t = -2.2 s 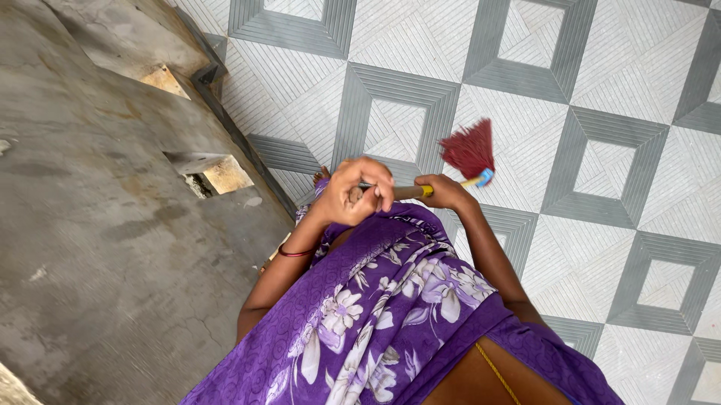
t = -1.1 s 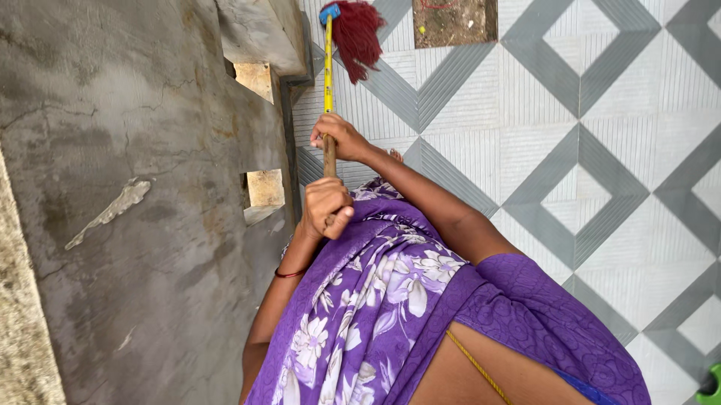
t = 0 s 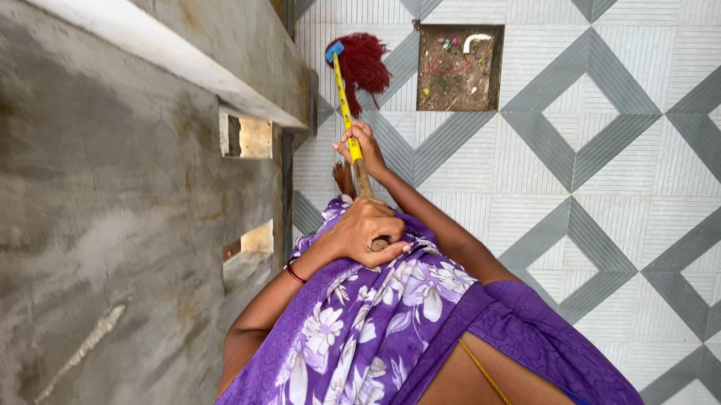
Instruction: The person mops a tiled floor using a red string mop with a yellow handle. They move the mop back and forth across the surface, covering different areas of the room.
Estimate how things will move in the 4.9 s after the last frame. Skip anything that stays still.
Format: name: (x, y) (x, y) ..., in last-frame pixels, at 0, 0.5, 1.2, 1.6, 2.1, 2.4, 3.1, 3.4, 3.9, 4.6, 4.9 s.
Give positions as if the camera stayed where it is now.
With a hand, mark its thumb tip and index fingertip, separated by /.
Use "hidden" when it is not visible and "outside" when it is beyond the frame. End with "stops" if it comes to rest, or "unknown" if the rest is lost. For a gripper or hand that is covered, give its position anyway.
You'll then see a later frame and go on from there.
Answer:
red string mop with yellow handle: (344, 104) (326, 33) (369, 87) (361, 71) (359, 28) (363, 0) outside outside outside outside outside
left hand: (408, 247)/(381, 242) (336, 270)/(296, 248) (402, 209)/(379, 217) (399, 204)/(376, 206) (372, 153)/(345, 156) (375, 135)/(352, 131) outside outside outside outside outside
right hand: (336, 144)/(346, 138) (301, 90)/(310, 88) (342, 167)/(364, 167) (346, 155)/(362, 160) (340, 116)/(360, 122) (338, 91)/(360, 96) outside outside outside outside outside

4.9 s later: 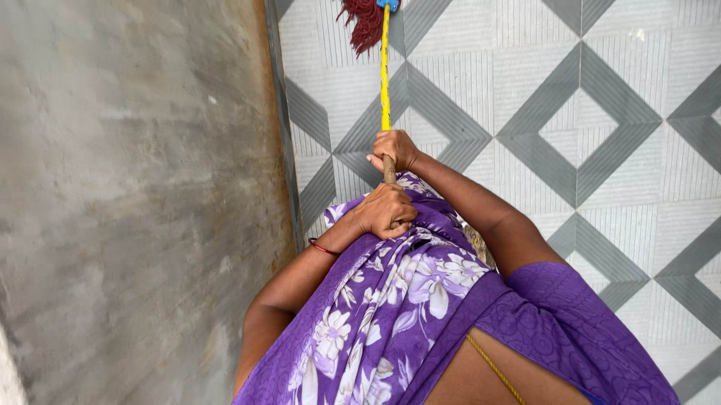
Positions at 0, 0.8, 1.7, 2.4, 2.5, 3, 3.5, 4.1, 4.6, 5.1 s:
red string mop with yellow handle: (385, 84) outside outside outside outside outside outside outside outside outside
left hand: (405, 228)/(396, 218) (418, 41)/(420, 35) outside outside outside outside outside outside outside outside
right hand: (372, 158)/(387, 157) (375, 13)/(389, 14) outside outside outside outside outside outside outside outside

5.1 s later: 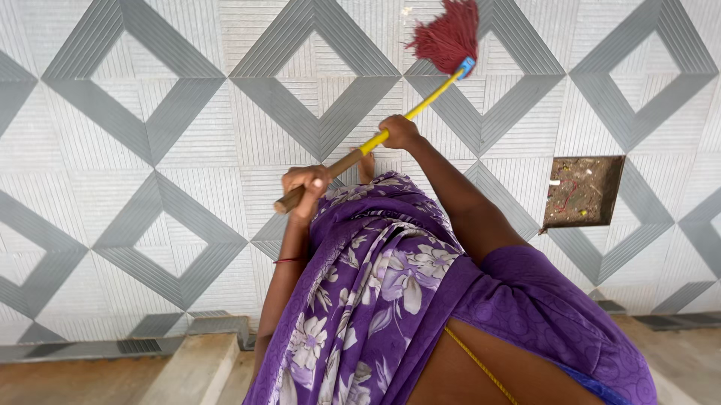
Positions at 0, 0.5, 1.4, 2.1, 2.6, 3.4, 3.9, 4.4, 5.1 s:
red string mop with yellow handle: (421, 106) (439, 158) (354, 246) (528, 289) (482, 351) (331, 388) (443, 378) (493, 382) (378, 370)
left hand: (321, 178)/(310, 192) (343, 247)/(331, 246) outside (437, 344)/(426, 346) outside outside outside outside outside
right hand: (376, 139)/(383, 136) (380, 178)/(386, 169) (316, 254)/(320, 244) (463, 276)/(462, 267) (408, 315)/(409, 308) (299, 361)/(296, 356) (388, 346)/(389, 337) (438, 341)/(444, 339) (314, 326)/(325, 316)

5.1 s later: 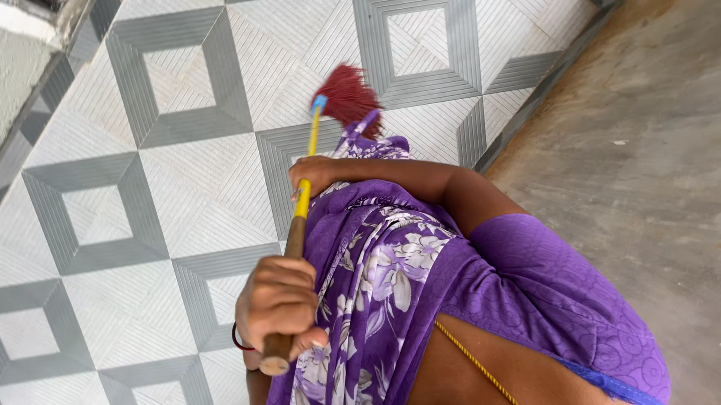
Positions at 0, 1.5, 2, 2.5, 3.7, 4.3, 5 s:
red string mop with yellow handle: (313, 139) (281, 12) (225, 144) (127, 277) (167, 168) (211, 275) (291, 225)
left hand: (328, 344)/(283, 326) (254, 130)/(258, 155) (205, 300)/(201, 318) outside (88, 337)/(78, 346) outside outside/(160, 384)
right hand: (297, 203)/(304, 192) (309, 84)/(303, 77) (273, 189)/(278, 176) (235, 282)/(231, 266) (217, 198)/(210, 190) (230, 268)/(233, 260) (282, 219)/(300, 227)

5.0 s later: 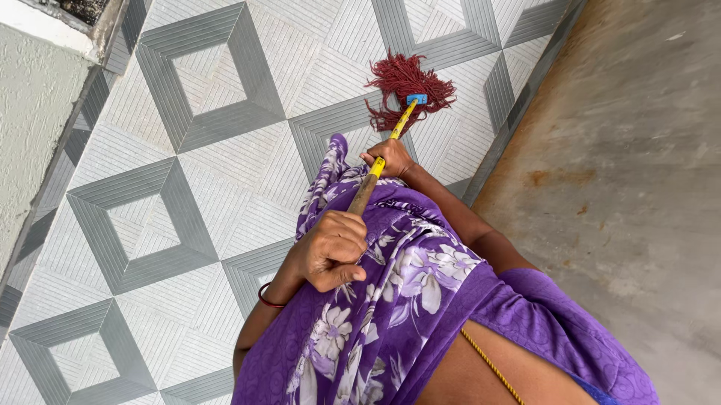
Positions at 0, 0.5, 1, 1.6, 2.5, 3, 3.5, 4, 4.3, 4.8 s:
red string mop with yellow handle: (401, 124) (445, 60) (435, 96) (438, 95) outside outside outside outside (482, 21) (476, 30)
left hand: (369, 280)/(331, 261) (440, 177)/(415, 178) (429, 223)/(406, 220) (427, 237)/(413, 231) (512, 69)/(493, 70) (525, 103)/(492, 79) (492, 120)/(451, 102) (427, 59)/(425, 76) (453, 117)/(429, 114) (444, 133)/(423, 125)
right hand: (362, 156)/(379, 163) (410, 105)/(419, 107) (396, 142)/(414, 148) (402, 149)/(410, 157) (462, 37)/(478, 42) (453, 41)/(470, 60) (459, 18)/(476, 44) (406, 51)/(430, 66) (414, 81)/(435, 95) (412, 91)/(431, 104)

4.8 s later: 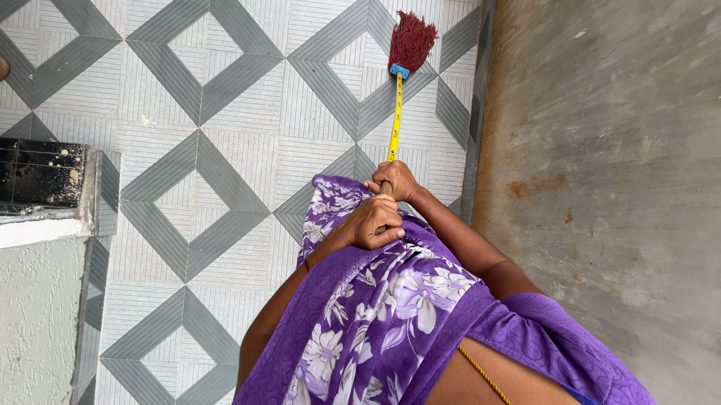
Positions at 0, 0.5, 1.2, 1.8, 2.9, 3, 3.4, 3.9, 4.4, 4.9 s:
red string mop with yellow handle: (397, 124) (398, 130) (407, 114) (412, 62) (423, 94) (429, 75) (443, 35) (423, 85) (422, 117) (442, 35)
left hand: (403, 235)/(382, 230) (414, 242)/(398, 240) (431, 240)/(416, 239) (416, 161)/(400, 169) (437, 213)/(420, 203) (442, 191)/(426, 184) (443, 139)/(434, 137) (423, 200)/(412, 200) (429, 255)/(417, 246) (444, 143)/(436, 141)
right hand: (365, 182)/(387, 186) (374, 187)/(391, 181) (390, 174)/(400, 182) (386, 129)/(397, 132) (402, 161)/(418, 162) (407, 145)/(422, 147) (416, 104)/(428, 107) (393, 154)/(410, 157) (397, 189)/(410, 195) (414, 106)/(426, 111)

